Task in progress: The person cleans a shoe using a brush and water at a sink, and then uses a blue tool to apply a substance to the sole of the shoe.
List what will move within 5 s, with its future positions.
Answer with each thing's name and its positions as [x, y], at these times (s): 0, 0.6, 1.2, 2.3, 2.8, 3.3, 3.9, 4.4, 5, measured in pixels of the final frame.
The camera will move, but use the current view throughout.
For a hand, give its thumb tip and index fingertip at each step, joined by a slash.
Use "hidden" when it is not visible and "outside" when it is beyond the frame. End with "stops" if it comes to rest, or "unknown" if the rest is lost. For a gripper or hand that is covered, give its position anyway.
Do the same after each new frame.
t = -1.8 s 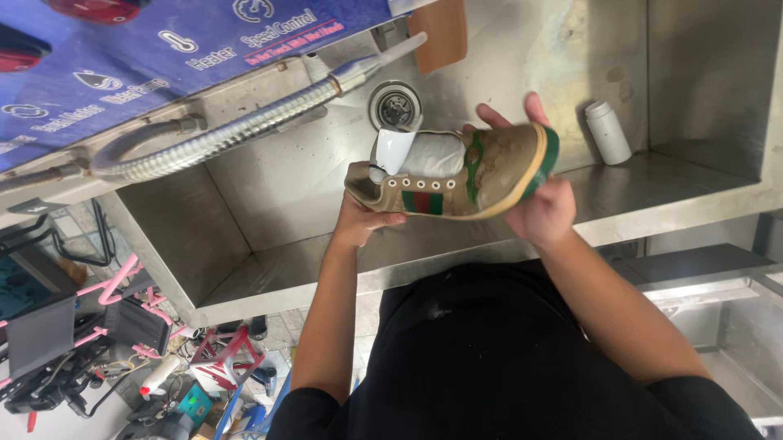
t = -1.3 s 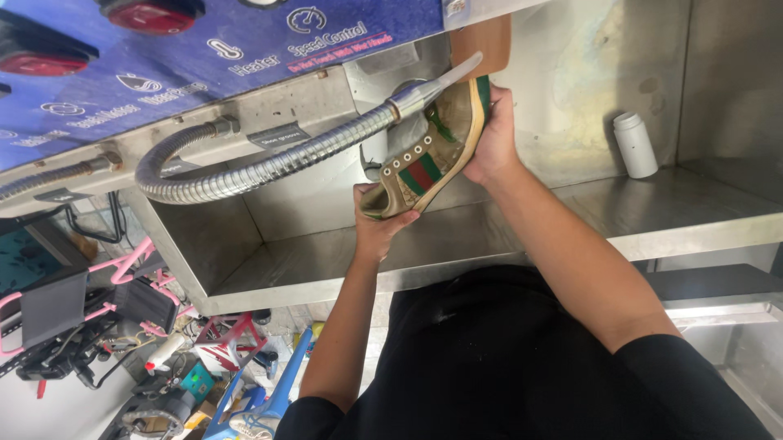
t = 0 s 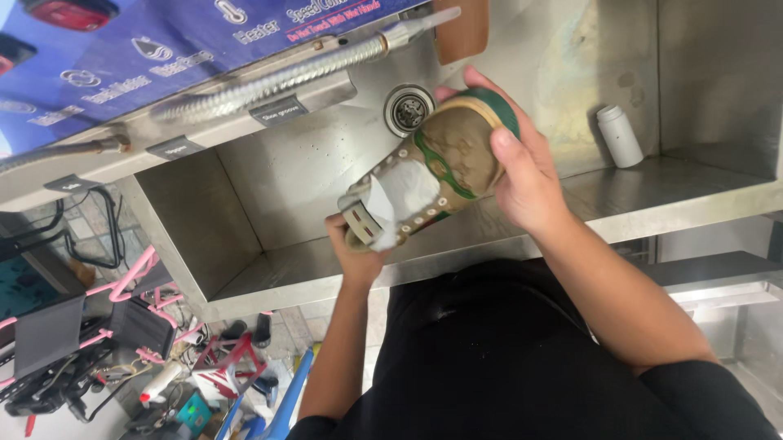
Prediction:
tan sneaker with green and red stripes and white tag: [426, 174] [526, 258] [646, 395] outside outside outside outside outside [652, 322]
left hand: [403, 229]/[356, 211] [455, 283]/[459, 261] outside/[700, 434] outside outside outside outside outside [686, 358]/[669, 349]
right hand: [501, 133]/[470, 78] [728, 284]/[686, 257] outside outside outside outside outside outside outside

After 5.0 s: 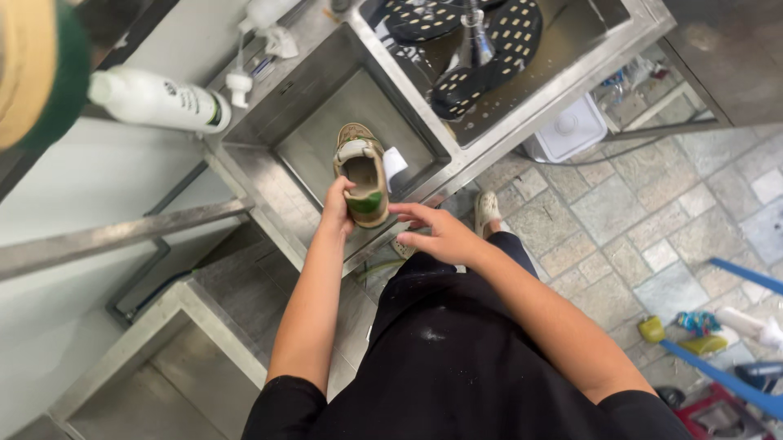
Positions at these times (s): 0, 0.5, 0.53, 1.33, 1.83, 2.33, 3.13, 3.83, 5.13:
tan sneaker with green and red stripes and white tag: [362, 174] [357, 145] [357, 147] [362, 160] stops
beige sneaker with green and red stripes and green sole: [34, 71] [34, 71] [34, 71] [53, 96] [435, 104] [511, 105] [506, 78] [508, 81] [504, 84]
left hand: [351, 180]/[362, 178] [356, 162]/[344, 157] [355, 159]/[342, 157] [378, 253]/[368, 246] [379, 268]/[372, 227] [447, 122]/[466, 95] [470, 102]/[468, 98] [496, 113]/[483, 105] [495, 114]/[479, 110]
right hand: [402, 239]/[390, 205] [513, 141]/[507, 122] [519, 133]/[512, 114] outside/[11, 46] [608, 151]/[599, 56] [595, 128]/[587, 85] [554, 61]/[549, 43] [548, 66]/[538, 50] [549, 66]/[545, 67]

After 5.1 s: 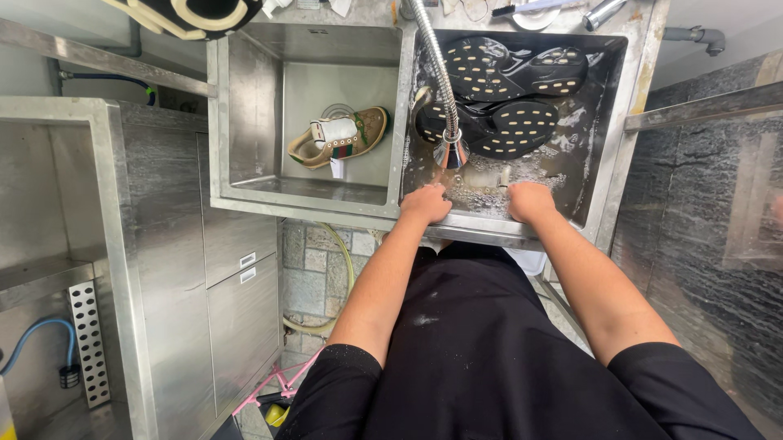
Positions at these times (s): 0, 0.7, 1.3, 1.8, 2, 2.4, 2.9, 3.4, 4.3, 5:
beige sneaker with green and red stripes and green sole: [480, 186] [480, 185] [480, 184] [481, 182] [484, 180] [483, 180] [481, 186] [502, 181] [530, 108] outside
left hand: [445, 203]/[442, 188] [444, 203]/[442, 190] [444, 203]/[444, 186] [446, 203]/[444, 183] [444, 205]/[445, 180] [444, 196]/[447, 168] [440, 189]/[430, 158] [455, 176]/[438, 142] [330, 240]/[333, 227] [158, 398]/[155, 388]
right hand: [518, 205]/[517, 202] [514, 204]/[515, 201] [517, 203]/[518, 201] [517, 203]/[518, 198] [513, 203]/[515, 192] [492, 204]/[501, 196] [487, 191]/[503, 193] [523, 178]/[529, 182] [540, 120]/[553, 116] [3, 278]/[4, 278]

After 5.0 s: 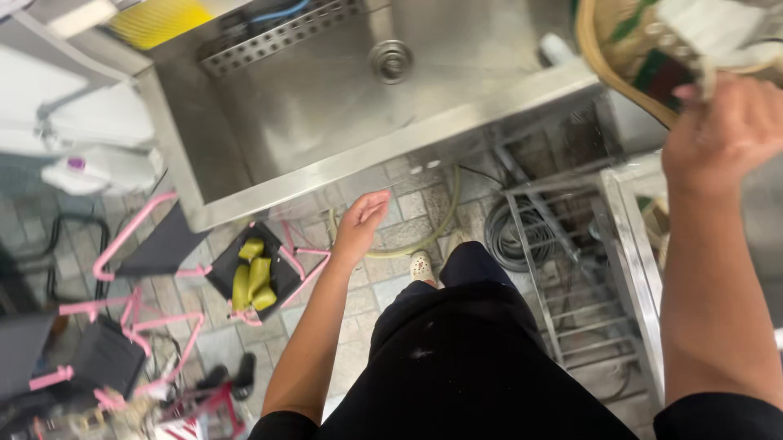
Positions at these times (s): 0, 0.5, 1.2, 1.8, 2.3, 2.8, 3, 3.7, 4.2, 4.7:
beige sneaker with green and red stripes and green sole: [673, 51] [332, 46] [248, 86] [219, 80] [214, 75] [208, 74] [202, 80] [207, 83] [212, 70] [211, 78]
left hand: [384, 207]/[387, 195] [293, 157]/[286, 141] [152, 61]/[190, 34] [183, 57]/[207, 47] [196, 47]/[212, 46] [187, 43]/[206, 42] [186, 44]/[206, 45] [197, 53]/[210, 50] stops
right hand: [694, 96]/[703, 102] [361, 29]/[369, 32] [276, 62]/[276, 81] [205, 67]/[228, 56] [149, 16]/[183, 21] [153, 58]/[195, 32] [167, 99]/[199, 45] [148, 86]/[188, 36] [152, 67]/[181, 23] [164, 83]/[182, 33]

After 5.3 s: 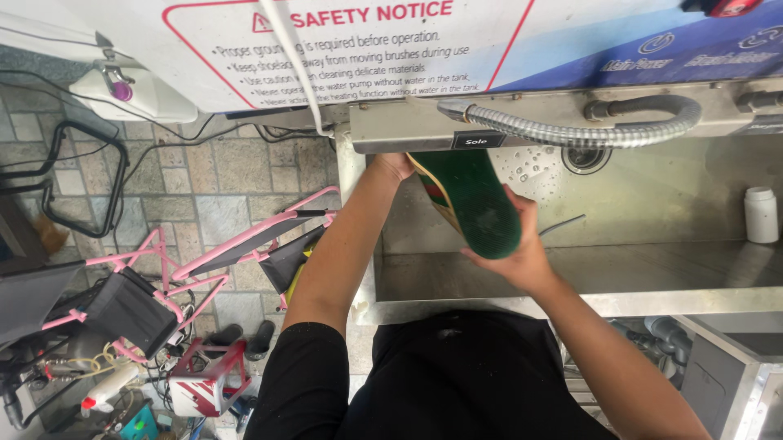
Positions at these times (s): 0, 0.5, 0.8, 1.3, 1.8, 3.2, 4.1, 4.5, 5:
beige sneaker with green and red stripes and green sole: [465, 196] [474, 194] [465, 204] [558, 204] [623, 180] [616, 202] [491, 209] [460, 190] [458, 208]
left hand: [411, 110]/[429, 107] [408, 119]/[434, 118] [384, 138]/[419, 126] [479, 137]/[515, 134] [547, 98]/[574, 106] [526, 127]/[565, 124] [401, 150]/[436, 141] [399, 112]/[413, 111] [392, 133]/[411, 126]
right hand: [464, 253]/[506, 188] [475, 263]/[520, 202] [485, 280]/[527, 210] [587, 270]/[611, 208] [657, 214]/[697, 157] [656, 291]/[693, 211] [536, 295]/[545, 212] [489, 222]/[490, 174] [477, 263]/[497, 198]

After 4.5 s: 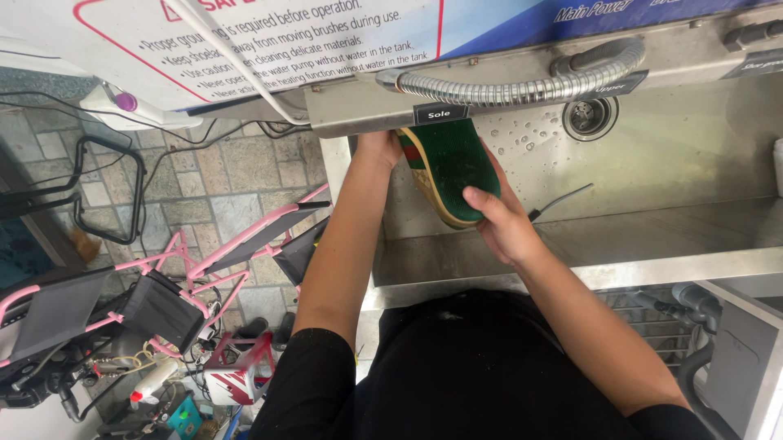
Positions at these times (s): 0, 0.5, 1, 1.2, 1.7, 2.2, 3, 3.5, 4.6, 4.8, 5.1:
beige sneaker with green and red stripes and green sole: [448, 169] [447, 187] [448, 188] [440, 168] [419, 162] [420, 164] [455, 163] [485, 177] [508, 169] [493, 166] [420, 152]
left hand: [383, 94]/[397, 92] [377, 117]/[396, 108] [364, 122]/[392, 108] [377, 94]/[391, 87] [379, 95]/[392, 92] [380, 97]/[393, 94] [370, 105]/[381, 98] [411, 206]/[397, 143] [445, 174]/[439, 137] [424, 182]/[400, 131] [337, 150]/[335, 126]
right hand: [470, 198]/[473, 149] [466, 241]/[485, 172] [476, 256]/[484, 169] [429, 219]/[457, 133] [401, 149]/[403, 130] [401, 140]/[407, 120] [455, 211]/[468, 142] [554, 235]/[559, 157] [558, 199]/[585, 140] [540, 205]/[560, 142] [469, 164]/[471, 122]

